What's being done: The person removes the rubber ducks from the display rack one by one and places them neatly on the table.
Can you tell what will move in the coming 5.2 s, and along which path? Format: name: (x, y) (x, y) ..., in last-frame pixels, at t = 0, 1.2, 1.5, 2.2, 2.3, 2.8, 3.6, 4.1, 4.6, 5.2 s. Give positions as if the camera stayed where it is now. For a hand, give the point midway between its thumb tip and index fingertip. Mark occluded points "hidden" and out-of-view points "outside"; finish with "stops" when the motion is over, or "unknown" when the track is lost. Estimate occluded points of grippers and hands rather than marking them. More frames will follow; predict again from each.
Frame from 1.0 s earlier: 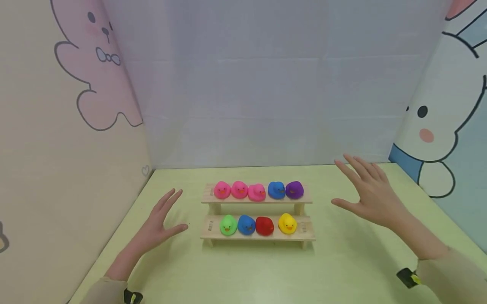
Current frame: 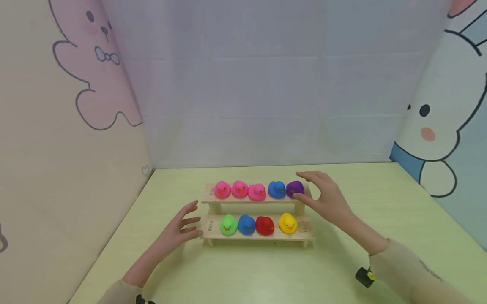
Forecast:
purple rubber duck: (294, 189) (294, 189) (295, 187) (313, 170) (313, 171) (316, 178) (316, 188) stops
left hand: (199, 216) (206, 224) stops
right hand: (295, 186) (293, 187) (296, 185) (313, 170) (315, 170) (318, 176) (318, 184) (318, 184) (319, 183) (320, 180)

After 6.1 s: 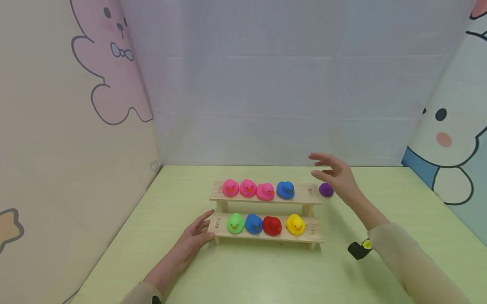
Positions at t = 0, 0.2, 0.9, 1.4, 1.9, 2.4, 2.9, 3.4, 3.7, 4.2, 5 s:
blue rubber duck: (285, 190) (285, 190) (285, 190) (285, 190) (289, 185) (299, 176) (316, 170) (333, 170) (343, 172) (351, 182) (345, 190)
right hand: (311, 164) (302, 168) (288, 188) (287, 189) (292, 183) (301, 175) (318, 169) (335, 168) (345, 170) (352, 179) (347, 187)

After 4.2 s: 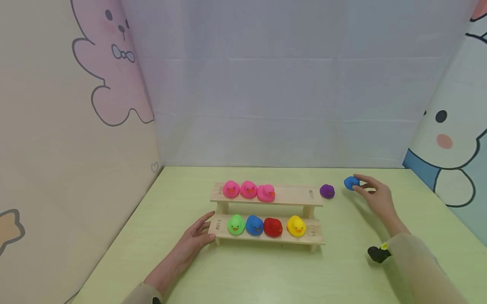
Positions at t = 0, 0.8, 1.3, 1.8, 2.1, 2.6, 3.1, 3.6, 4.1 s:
blue rubber duck: (352, 183) (346, 192) stops
right hand: (353, 181) (348, 188) (348, 190) (347, 189) (347, 189) (348, 189) (347, 180) (341, 161) (316, 156)

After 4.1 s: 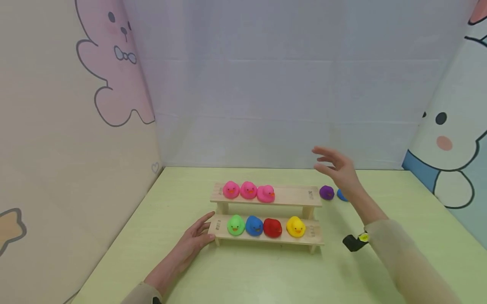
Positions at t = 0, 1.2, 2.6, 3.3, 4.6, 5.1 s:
pink rubber duck: (266, 194) (266, 194) (268, 194) (270, 195) (298, 175) (325, 163)
right hand: (315, 157) (268, 187) (268, 191) (269, 193) (297, 175) (327, 162)

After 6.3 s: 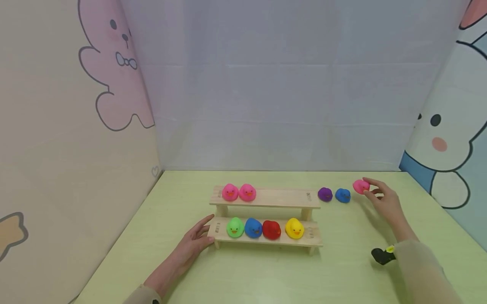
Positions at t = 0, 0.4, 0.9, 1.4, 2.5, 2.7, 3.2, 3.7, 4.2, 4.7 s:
right hand: (363, 185) (365, 192) (366, 192) (365, 192) (364, 193) (364, 193) (363, 183) (348, 164) (317, 157) (277, 166)

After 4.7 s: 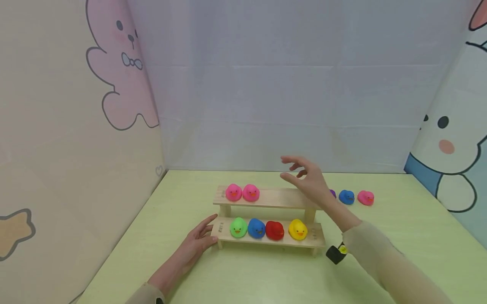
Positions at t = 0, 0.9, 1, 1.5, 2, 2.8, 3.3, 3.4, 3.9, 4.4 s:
pink rubber duck: (250, 193) (250, 193) (250, 193) (250, 193) (250, 194) (256, 192) (275, 189) (280, 189) (309, 187) (334, 185)
right hand: (281, 167) (252, 190) (252, 191) (249, 192) (250, 192) (256, 190) (275, 189) (281, 190) (310, 186) (334, 184)

